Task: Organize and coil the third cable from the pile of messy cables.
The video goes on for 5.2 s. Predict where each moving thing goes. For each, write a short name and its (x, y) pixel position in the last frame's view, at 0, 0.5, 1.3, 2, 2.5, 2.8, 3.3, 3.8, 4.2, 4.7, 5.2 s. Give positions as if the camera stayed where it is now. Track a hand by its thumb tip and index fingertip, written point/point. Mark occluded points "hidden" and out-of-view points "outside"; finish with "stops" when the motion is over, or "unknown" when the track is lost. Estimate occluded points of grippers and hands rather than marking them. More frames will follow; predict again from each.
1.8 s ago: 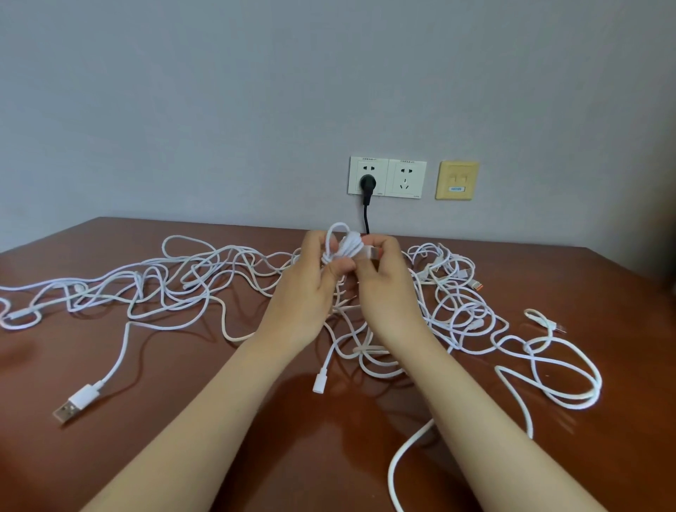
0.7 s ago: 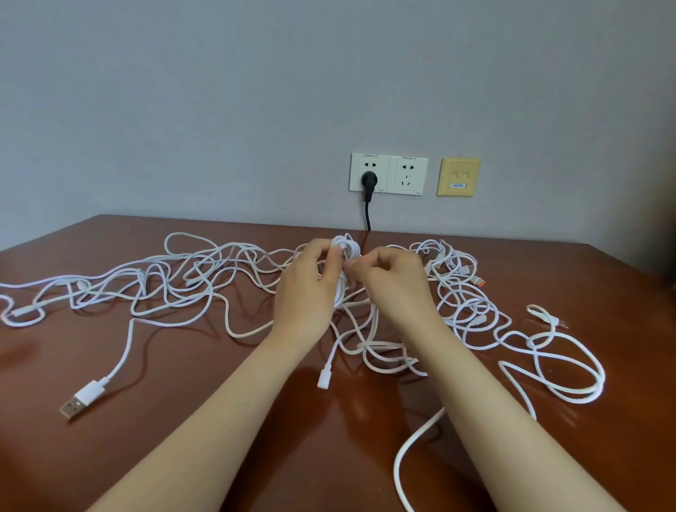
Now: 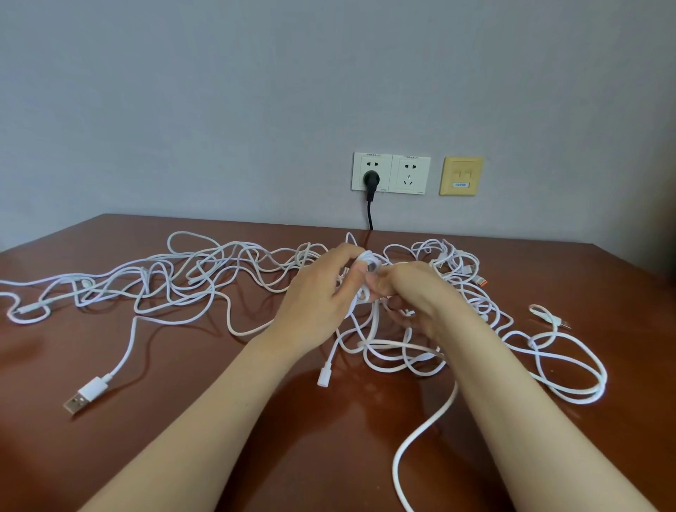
white coiled cable: (365, 269) (363, 277) (345, 293) (343, 274) (356, 280) (354, 282) (347, 276) (329, 252) (292, 232) (107, 218) outside
left hand: (363, 260)/(373, 260) (361, 278)/(376, 272) (342, 269)/(351, 266) (339, 260)/(343, 249) (347, 261)/(358, 243) (342, 261)/(351, 247) (347, 249)/(354, 240) (306, 223)/(316, 215) (290, 243)/(294, 202) (74, 220)/(96, 192) outside
right hand: (360, 279)/(361, 283) (375, 287)/(385, 290) (345, 270)/(344, 277) (349, 252)/(340, 258) (354, 253)/(360, 256) (345, 256)/(351, 259) (336, 265)/(349, 257) (321, 273)/(335, 247) (296, 244)/(301, 222) (89, 229)/(85, 209) outside

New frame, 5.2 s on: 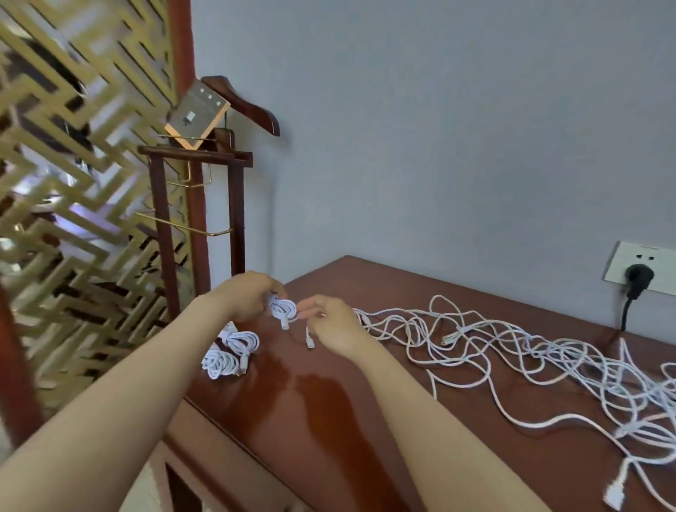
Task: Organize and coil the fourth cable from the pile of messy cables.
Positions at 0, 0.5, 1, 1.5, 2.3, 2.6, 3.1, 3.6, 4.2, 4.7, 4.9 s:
white coiled cable: (281, 309) (270, 328) (243, 323) (243, 323) (243, 323) (243, 323) hidden hidden hidden hidden hidden
white charging cable: (399, 315) (399, 315) (334, 301) (414, 277) (536, 260) (565, 287) (582, 343) (546, 359) (556, 398) (605, 413) (608, 401)
left hand: (261, 305)/(282, 302) (250, 313)/(270, 313) (305, 297)/(307, 304) (426, 248)/(438, 261) (553, 257)/(571, 268) (582, 272)/(594, 282) (625, 318)/(649, 320) (538, 305)/(583, 311) (583, 339)/(616, 364) outside outside
right hand: (318, 316)/(296, 311) (322, 337)/(305, 335) (349, 326)/(335, 307) (427, 268)/(435, 242) (588, 295)/(597, 301) (639, 333)/(640, 346) (634, 388)/outside (673, 404)/outside (665, 414)/(662, 429) (662, 409)/outside outside

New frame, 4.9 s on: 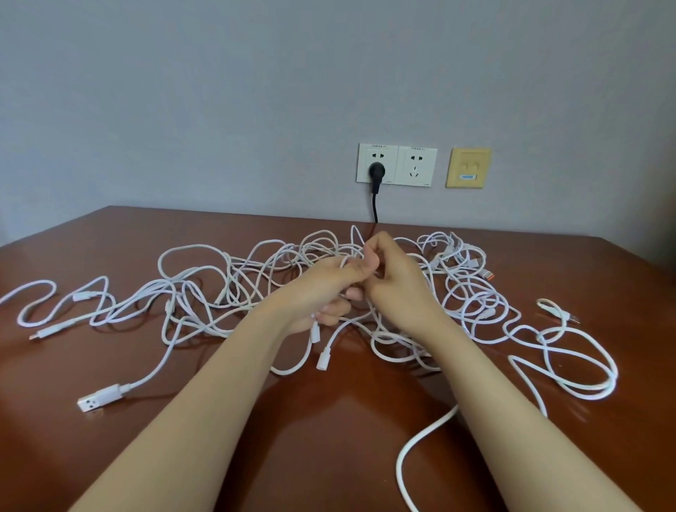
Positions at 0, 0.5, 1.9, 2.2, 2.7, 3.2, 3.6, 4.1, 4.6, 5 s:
white charging cable: (343, 280) (317, 255) (327, 249) (328, 245) (300, 263) (271, 258) (271, 259) (295, 243) (324, 276) (321, 264)
left hand: (379, 254)/(373, 275) (340, 230)/(325, 245) (319, 214)/(341, 241) (328, 219)/(340, 251) (281, 210)/(296, 228) (249, 201)/(258, 218) (248, 203)/(260, 219) (298, 207)/(313, 234) (330, 212)/(343, 260) (328, 208)/(337, 256)
right hand: (358, 270)/(369, 265) (350, 265)/(352, 288) (339, 265)/(340, 268) (333, 264)/(336, 277) (338, 274)/(335, 271) (334, 251)/(329, 266) (344, 250)/(336, 259) (314, 262)/(308, 271) (325, 260)/(348, 253) (326, 275)/(335, 277)

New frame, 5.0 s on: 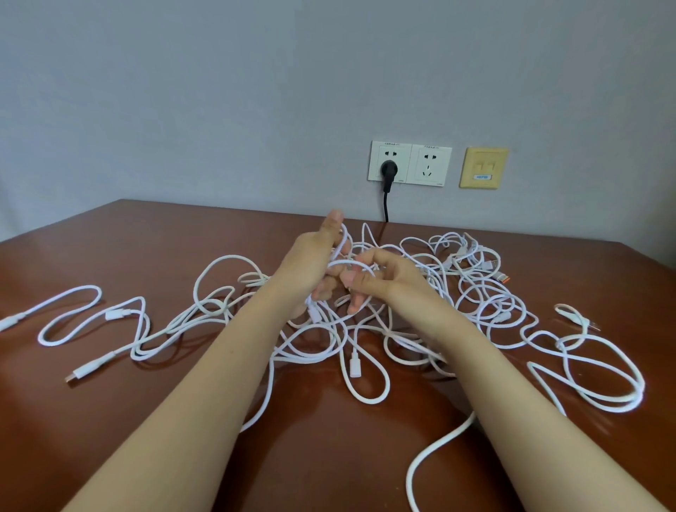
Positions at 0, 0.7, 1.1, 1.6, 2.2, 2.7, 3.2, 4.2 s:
white charging cable: (333, 262) (346, 252) (336, 244) (315, 238) (317, 228) (314, 260) (283, 253) (323, 239)
left hand: (341, 205)/(349, 253) (376, 240)/(368, 277) (337, 220)/(356, 248) (312, 198)/(338, 220) (312, 201)/(333, 229) (298, 202)/(321, 223) (258, 189)/(279, 207) (336, 223)/(349, 245)
right hand: (338, 273)/(348, 275) (366, 243)/(369, 248) (343, 269)/(356, 259) (372, 234)/(370, 243) (341, 249)/(346, 276) (336, 262)/(339, 278) (337, 260)/(361, 289) (337, 275)/(330, 253)

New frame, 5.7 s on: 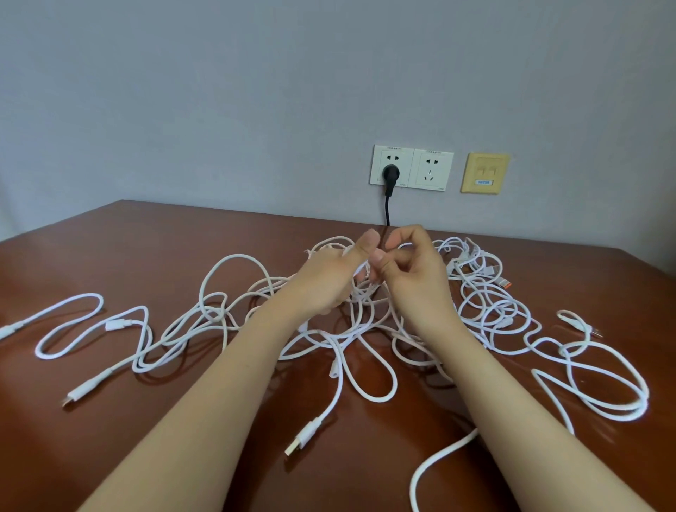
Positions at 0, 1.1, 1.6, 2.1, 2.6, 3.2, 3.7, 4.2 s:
white charging cable: (357, 266) (337, 238) (319, 224) (341, 237) (318, 260) (282, 252) (308, 226) (343, 254)
left hand: (379, 226)/(361, 280) (344, 219)/(346, 248) (326, 204)/(330, 235) (352, 217)/(362, 244) (308, 206)/(326, 226) (260, 193)/(278, 208) (320, 210)/(324, 240) (351, 251)/(349, 274)
right hand: (372, 250)/(385, 248) (346, 277)/(349, 284) (352, 256)/(364, 290) (347, 271)/(356, 300) (341, 269)/(346, 285) (343, 265)/(349, 282) (355, 292)/(340, 285) (333, 270)/(360, 267)

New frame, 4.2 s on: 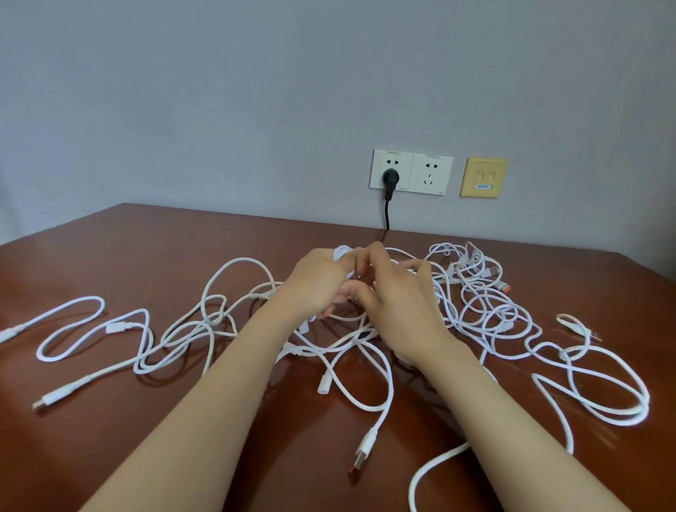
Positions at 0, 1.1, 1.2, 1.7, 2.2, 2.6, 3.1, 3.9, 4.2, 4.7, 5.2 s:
white charging cable: (342, 258) (348, 256) (354, 256) (338, 243) (344, 241) (327, 235) (303, 257) (314, 239) (335, 248) (337, 265) (304, 253)
left hand: (351, 255)/(349, 278) (370, 228)/(347, 276) (382, 245)/(357, 281) (349, 225)/(356, 256) (364, 229)/(370, 253) (337, 218)/(337, 251) (276, 192)/(300, 213) (330, 223)/(335, 253) (350, 232)/(346, 271) (358, 238)/(359, 267) (319, 212)/(324, 242)
right hand: (333, 274)/(360, 271) (367, 252)/(366, 276) (377, 251)/(373, 273) (363, 262)/(360, 287) (360, 265)/(366, 293) (345, 278)/(353, 293) (338, 279)/(348, 301) (338, 276)/(335, 285) (344, 269)/(341, 287) (344, 272)/(359, 274) (347, 276)/(366, 299)

